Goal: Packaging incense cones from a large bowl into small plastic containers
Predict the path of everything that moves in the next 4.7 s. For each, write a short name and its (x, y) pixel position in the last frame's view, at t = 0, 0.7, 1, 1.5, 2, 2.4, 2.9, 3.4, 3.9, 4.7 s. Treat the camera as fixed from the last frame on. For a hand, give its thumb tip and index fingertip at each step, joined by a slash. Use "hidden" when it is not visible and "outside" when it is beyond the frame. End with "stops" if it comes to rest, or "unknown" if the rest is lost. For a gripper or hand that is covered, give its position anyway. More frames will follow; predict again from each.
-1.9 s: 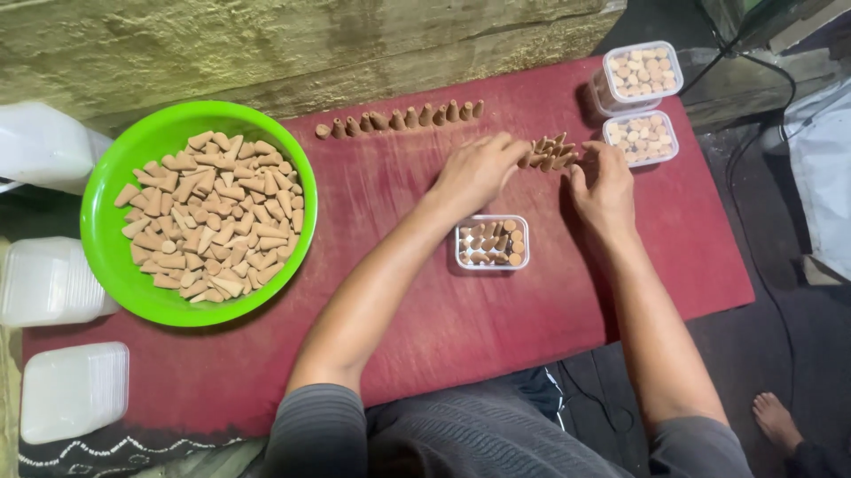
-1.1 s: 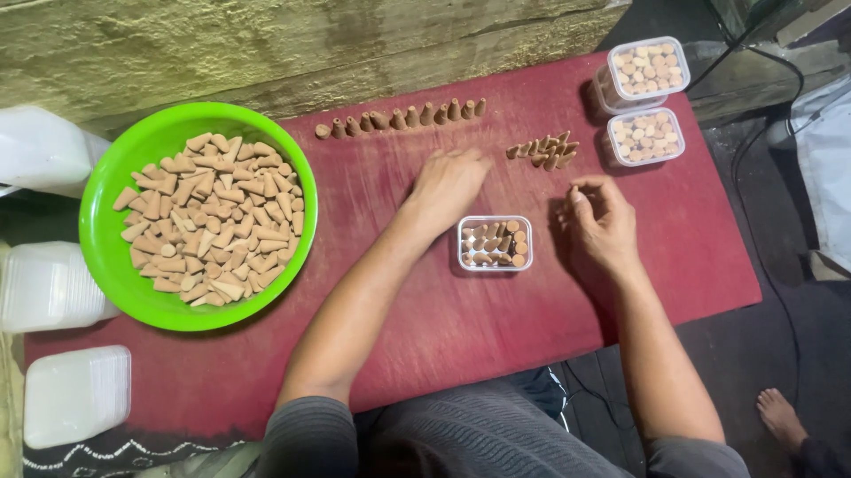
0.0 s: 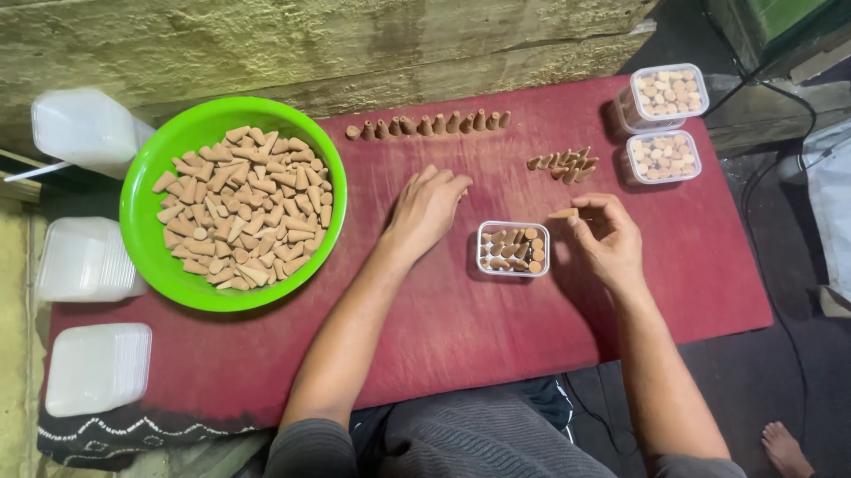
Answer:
brown incense cone: (564, 214) (511, 238) (510, 240) hidden hidden hidden hidden hidden hidden hidden
brown incense cone: hidden hidden hidden (568, 174) (579, 175) (582, 193) (551, 222) (535, 233) (523, 235) hidden
brown incense cone: hidden hidden hidden (555, 170) (566, 171) (539, 177) (500, 186) (508, 244) (506, 245) hidden
left hand: (458, 199)/(464, 196) (494, 249)/(494, 239) (492, 247)/(493, 238) (488, 223)/(468, 231) (553, 185)/(562, 167) (544, 186)/(558, 169) (510, 194)/(511, 182) (498, 251)/(503, 243) (497, 244)/(502, 237) (493, 255)/(497, 241)
right hand: (573, 219)/(578, 202) (515, 247)/(516, 238) (512, 250)/(511, 240) (546, 229)/(552, 228) (573, 183)/(581, 171) (576, 202)/(590, 198) (558, 225)/(554, 214) (531, 239)/(533, 226) (523, 242)/(525, 236) (532, 236)/(528, 232)

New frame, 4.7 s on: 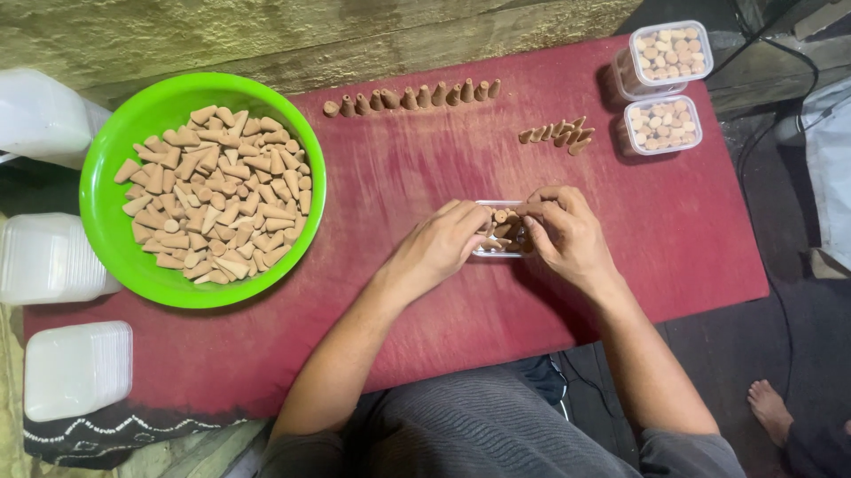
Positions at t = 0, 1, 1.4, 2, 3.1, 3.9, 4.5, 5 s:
brown incense cone: (578, 146) (580, 147) (577, 155) (523, 220) hidden hidden hidden hidden
brown incense cone: hidden hidden (584, 136) (584, 136) (584, 136) (591, 146) (521, 229) hidden
left hand: (486, 240)/(490, 225) (491, 244)/(482, 238) (474, 242)/(479, 237) (475, 244)/(479, 235) (491, 180)/(484, 177) (549, 145)/(557, 112) (537, 139)/(535, 135) (512, 142)/(517, 139)
right hand: (527, 218)/(523, 214) (580, 160)/(581, 148) (575, 157)/(593, 158) (521, 231)/(525, 214) (588, 165)/(593, 147) (586, 157)/(591, 148) (523, 236)/(525, 224) (561, 210)/(562, 198)

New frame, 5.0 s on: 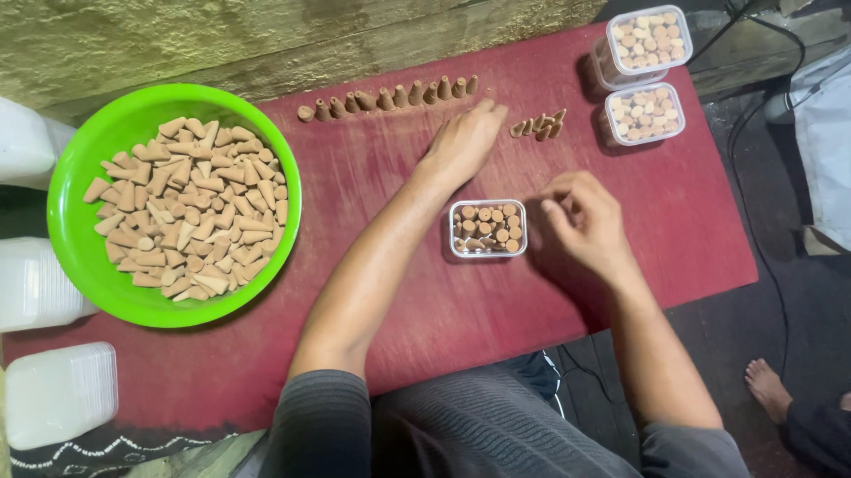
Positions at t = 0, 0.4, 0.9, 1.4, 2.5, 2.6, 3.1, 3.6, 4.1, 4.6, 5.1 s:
brown incense cone: hidden (472, 134) (476, 133) hidden (458, 158) (445, 188) hidden hidden hidden hidden hidden
brown incense cone: (555, 130) (554, 130) (551, 131) (556, 132) (522, 218) (510, 233) (484, 243) hidden hidden hidden hidden
left hand: (493, 137)/(498, 133) (477, 152)/(483, 145) (483, 142)/(490, 120) (505, 125)/(527, 102) (459, 159)/(451, 151) (447, 177)/(452, 177) (426, 243)/(455, 187) (473, 251)/(478, 242) (481, 260)/(475, 248) (465, 264)/(466, 239) (466, 263)/(467, 250)
right hand: (544, 205)/(544, 193) (557, 139)/(567, 119) (547, 139)/(558, 125) (560, 136)/(565, 129) (531, 220)/(524, 204) (516, 237)/(509, 214) (483, 254)/(484, 242) (515, 240)/(513, 232) (526, 238)/(524, 228) (515, 251)/(508, 238) (491, 263)/(483, 239)

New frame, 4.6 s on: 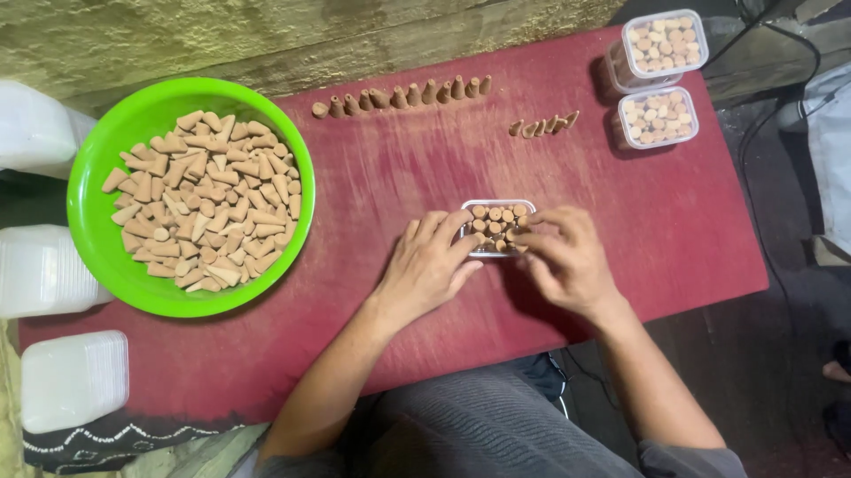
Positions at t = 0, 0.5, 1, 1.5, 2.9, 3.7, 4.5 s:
brown incense cone: (572, 119) (572, 119) (572, 119) (572, 119) (498, 239) hidden hidden
brown incense cone: (560, 125) (560, 125) (560, 125) (560, 125) (560, 125) (559, 124) (540, 208)
brown incense cone: (516, 129) (516, 129) (516, 129) (516, 129) (516, 129) (516, 129) (460, 168)
left hand: (475, 266)/(476, 241) (476, 265)/(477, 253) (480, 267)/(491, 243) (476, 265)/(487, 242) (473, 258)/(483, 242) (469, 193)/(478, 181) (469, 179)/(474, 169)
right hand: (526, 254)/(519, 242) (501, 266)/(493, 241) (499, 269)/(495, 250) (559, 179)/(554, 168) (512, 255)/(498, 233) (560, 137)/(567, 110) (548, 211)/(546, 196)

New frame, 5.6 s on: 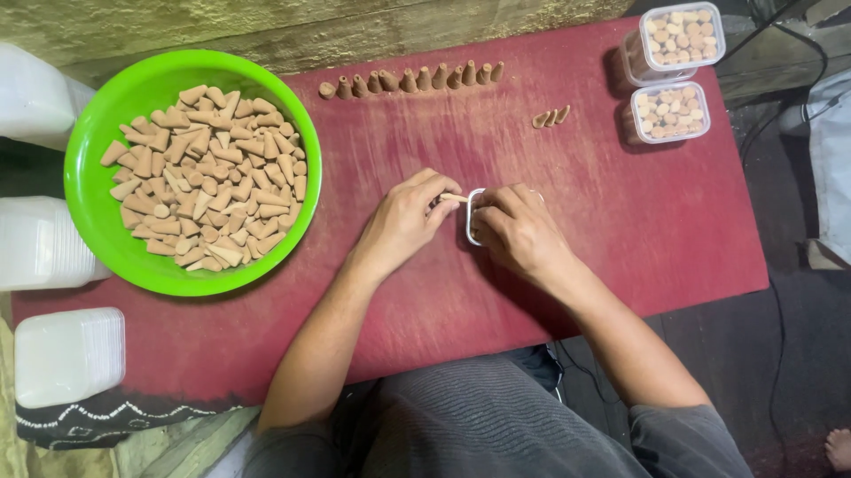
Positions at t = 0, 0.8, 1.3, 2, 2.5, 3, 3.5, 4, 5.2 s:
small clear plastic container: (503, 218) (503, 218) (503, 218) (500, 217) (506, 219) (504, 213) (503, 215) (504, 215) (460, 199)
brown incense cone: (453, 198) (474, 204) hidden hidden hidden hidden hidden hidden hidden
brown incense cone: (562, 114) (562, 114) (562, 114) (562, 114) (562, 114) (562, 114) (562, 114) (570, 132) (494, 160)
left hand: (454, 207)/(458, 199) (473, 212)/(476, 203) (470, 206)/(472, 201) (476, 214)/(478, 215) (481, 227)/(478, 214) (472, 241)/(475, 234) (471, 242)/(464, 210) (479, 248)/(487, 212) (435, 227)/(437, 206)
right hand: (477, 227)/(478, 217) (492, 224)/(481, 209) (496, 225)/(485, 210) (491, 231)/(479, 218) (522, 221)/(512, 210) (501, 245)/(488, 232) (570, 155)/(576, 127) (575, 133)/(582, 129) (501, 160)/(496, 147)

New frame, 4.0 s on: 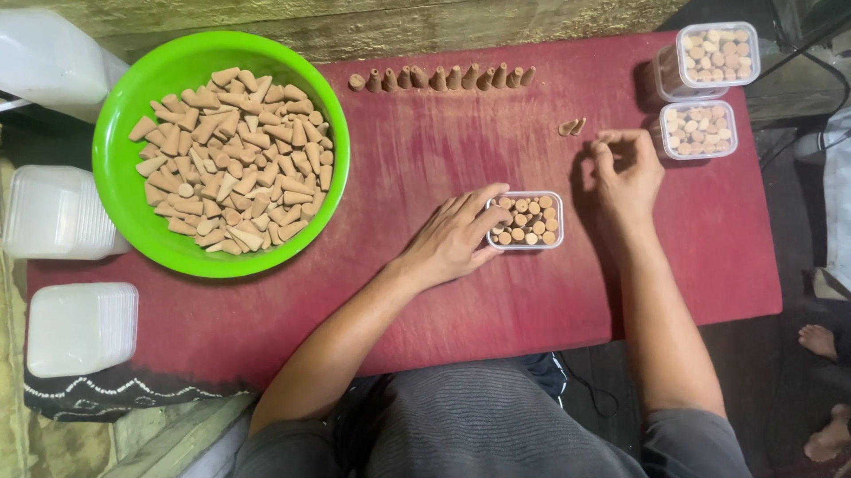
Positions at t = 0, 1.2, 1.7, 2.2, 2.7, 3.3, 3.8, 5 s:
small clear plastic container: (524, 220) (480, 201) stops
brown incense cone: (597, 142) (518, 165) (516, 166) (517, 166) (522, 166) (476, 189) (467, 193) hidden
left hand: (498, 251)/(510, 216) (456, 227)/(460, 206) (455, 224)/(463, 205) (454, 223)/(462, 205) (457, 229)/(465, 189) (457, 223)/(462, 205) (456, 222)/(463, 199) (465, 239)/(480, 200)
right hand: (602, 144)/(609, 140) (526, 165)/(523, 151) (521, 166)/(519, 152) (522, 167)/(524, 151) (531, 169)/(530, 148) (477, 197)/(485, 186) (467, 195)/(476, 191) (581, 144)/(587, 139)

